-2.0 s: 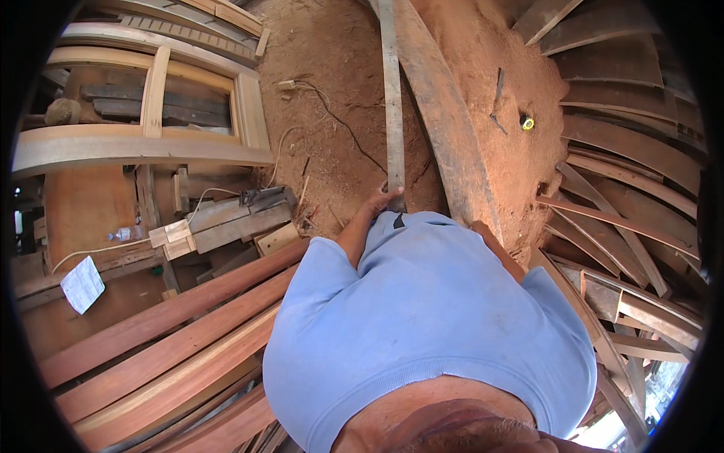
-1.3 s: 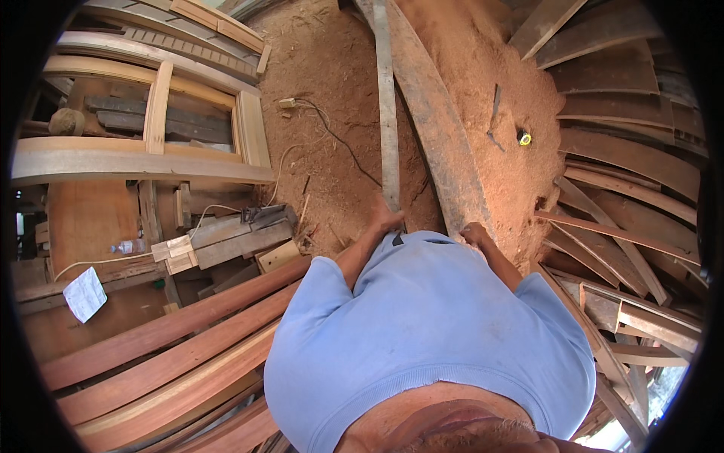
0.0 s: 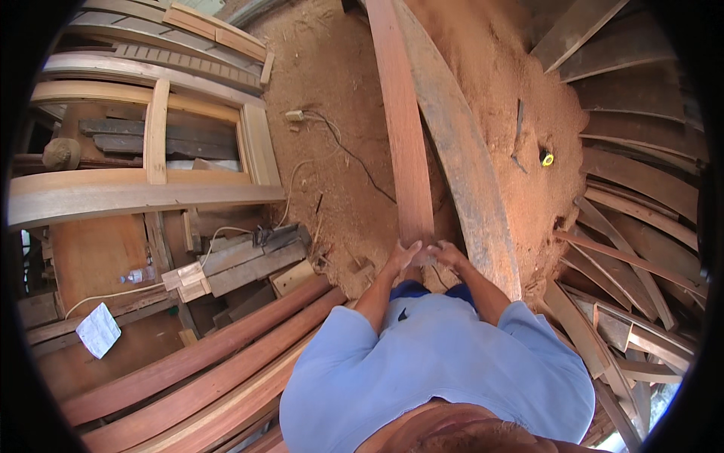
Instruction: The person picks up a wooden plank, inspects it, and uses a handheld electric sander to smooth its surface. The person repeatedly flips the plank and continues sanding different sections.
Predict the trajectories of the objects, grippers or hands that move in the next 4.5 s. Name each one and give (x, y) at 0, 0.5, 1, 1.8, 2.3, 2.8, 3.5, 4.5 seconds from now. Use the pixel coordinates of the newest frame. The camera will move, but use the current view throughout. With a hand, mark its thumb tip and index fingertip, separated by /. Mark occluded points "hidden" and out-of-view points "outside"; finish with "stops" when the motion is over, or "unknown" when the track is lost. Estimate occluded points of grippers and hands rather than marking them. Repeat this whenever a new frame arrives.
long reddish wooden plank: (405, 130) (390, 114) (406, 118) (693, 223) (622, 155) (433, 136) (402, 100) (460, 145)
left hand: (422, 242)/(404, 236) (400, 244)/(391, 237) (424, 242)/(425, 238) (471, 198)/(543, 166) (417, 144)/(526, 90) (425, 211)/(452, 204) (435, 228)/(426, 210) (466, 198)/(453, 190)
right hand: (428, 249)/(440, 243) (405, 253)/(418, 247) (441, 250)/(448, 254) (668, 249)/(617, 178) (656, 254)/(610, 173) (459, 251)/(451, 252) (425, 261)/(443, 242) (494, 335)/(490, 341)

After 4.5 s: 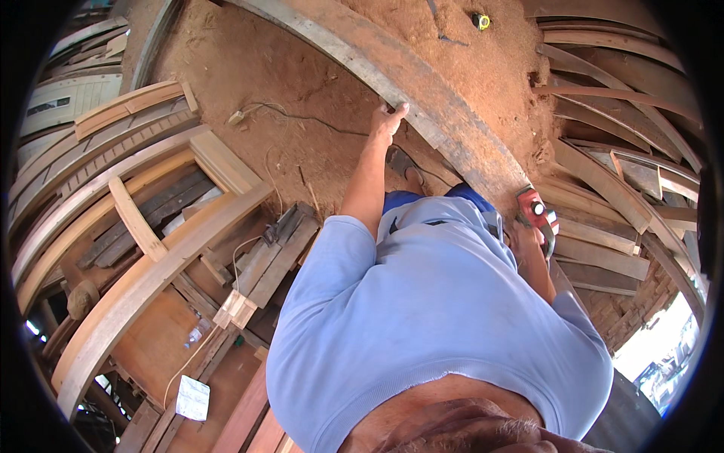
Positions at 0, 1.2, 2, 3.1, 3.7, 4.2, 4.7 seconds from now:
long reddish wooden plank: (356, 66) (358, 75) (378, 87) stops
red corded electric sander: (536, 215) (505, 195) (448, 143) (444, 133) (377, 66) (435, 123) (404, 88)
left hand: (410, 105)/(397, 103) (408, 104)/(387, 98) (399, 211)/(393, 208) (449, 186)/(442, 178) (440, 182)/(442, 182) (440, 193)/(435, 193) (409, 150)/(414, 155)
right hand: (516, 223)/(515, 231) (519, 182)/(516, 189) (455, 151)/(459, 163) (452, 145)/(454, 141) (364, 59)/(378, 69) (437, 129)/(442, 134) (404, 92)/(413, 102)

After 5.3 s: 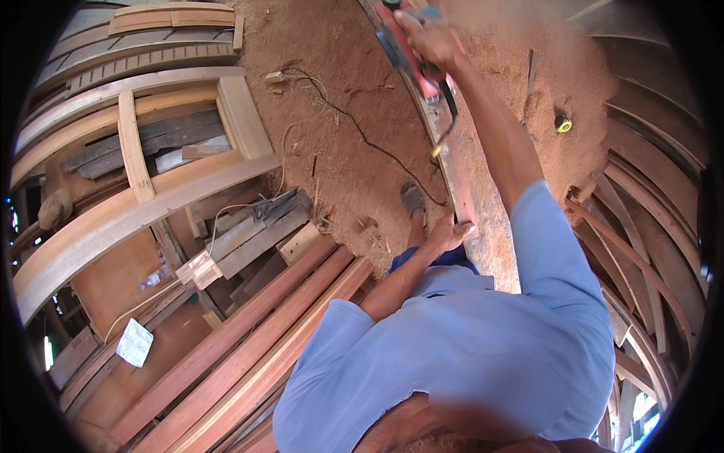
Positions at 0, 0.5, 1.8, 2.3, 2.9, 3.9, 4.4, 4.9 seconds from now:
long reddish wooden plank: (436, 119) (447, 152) (411, 87) (414, 67) (397, 39) (419, 70) (411, 71) (402, 70)
red corded electric sander: (413, 43) (428, 77) (407, 36) (395, 1) (436, 106) outside (461, 182) (393, 15)
left hand: (472, 228)/(455, 204) (468, 219)/(454, 204) (465, 209)/(455, 193) (465, 208)/(453, 194) (455, 181)/(449, 177) (428, 111)/(422, 112) (396, 178)/(419, 181) (404, 110)/(413, 107)
right hand: (396, 21)/(408, 44) (408, 54)/(425, 77) (395, 20)/(407, 42) outside (429, 109)/(437, 113) outside (459, 207)/(462, 196) (377, 4)/(387, 19)

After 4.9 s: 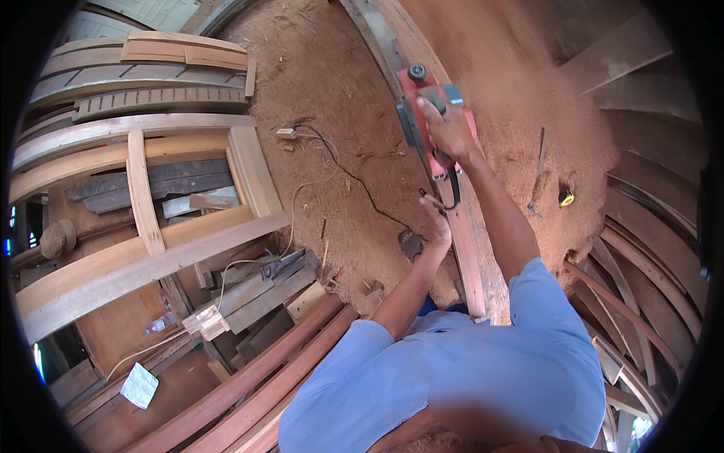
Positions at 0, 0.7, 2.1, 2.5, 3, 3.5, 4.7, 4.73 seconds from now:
long reddish wooden plank: (436, 176) (418, 115) (467, 265) stops
red corded electric sander: (432, 116) (391, 30) (443, 163) (484, 315) (474, 267) (478, 274) (515, 305) (518, 311)
left hand: (426, 200)/(432, 193) (446, 198)/(436, 191) (424, 283)/(420, 275) (435, 319)/(434, 312) (427, 308)/(423, 302) (430, 313)/(424, 305) (455, 280)/(436, 263) (458, 277)/(437, 260)
right hand: (419, 102)/(424, 117) (370, 6)/(385, 13) (437, 147)/(440, 154) (481, 333)/(483, 317) (473, 269)/(473, 258) (471, 277)/(474, 265) (528, 293)/(519, 299) (532, 304)/(523, 310)

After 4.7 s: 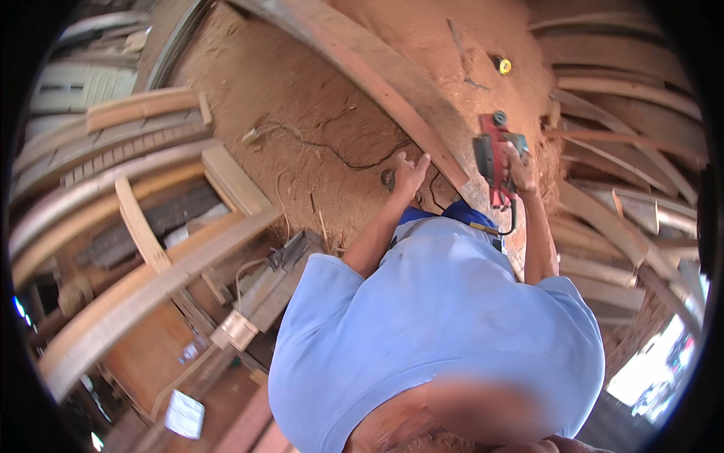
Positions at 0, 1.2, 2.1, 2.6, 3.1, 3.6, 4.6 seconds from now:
long reddish wooden plank: (382, 91) (367, 73) (325, 122) (321, 196) (298, 218) (300, 217) (288, 141)
red corded electric sander: (498, 156) (535, 259) hidden hidden hidden hidden hidden
left hand: (427, 157)/(405, 156) (428, 138)/(394, 132) (390, 176)/(389, 150) (353, 188)/(381, 152) (323, 183)/(368, 143) (207, 171)/(301, 76) (149, 151)/(216, 45)
right hand: (506, 142)/(503, 155) (539, 257)/(532, 257) (428, 180)/(422, 173) (422, 186)/(409, 182) (404, 197)/(392, 186) (408, 126)/(341, 149) (414, 100)/(291, 163)

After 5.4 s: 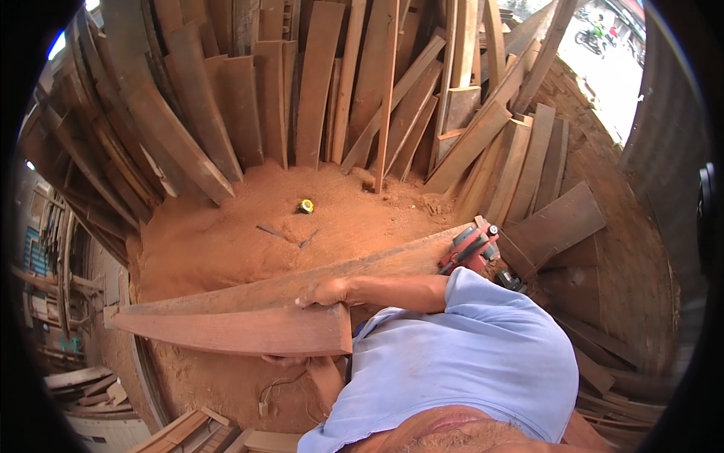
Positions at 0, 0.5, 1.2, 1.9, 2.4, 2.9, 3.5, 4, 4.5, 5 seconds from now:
long reddish wooden plank: (255, 332) (250, 331) (242, 320) (192, 340) (161, 340) (156, 338) (145, 392) (143, 399) (151, 348) (211, 338)
left hand: (282, 353)/(279, 344) (262, 353)/(260, 338) (244, 336)/(255, 310) (185, 348)/(182, 309) (151, 344)/(148, 321) (147, 351)/(136, 322) unknown
right hand: (295, 305)/(300, 308) (295, 300)/(299, 307) (335, 328)/(309, 302) (258, 374)/(228, 312) (166, 390)/(145, 306) (158, 401)/(128, 319) (213, 444)/(127, 348) (191, 434)/(120, 345) (157, 413)/(92, 333) (291, 357)/(236, 308)

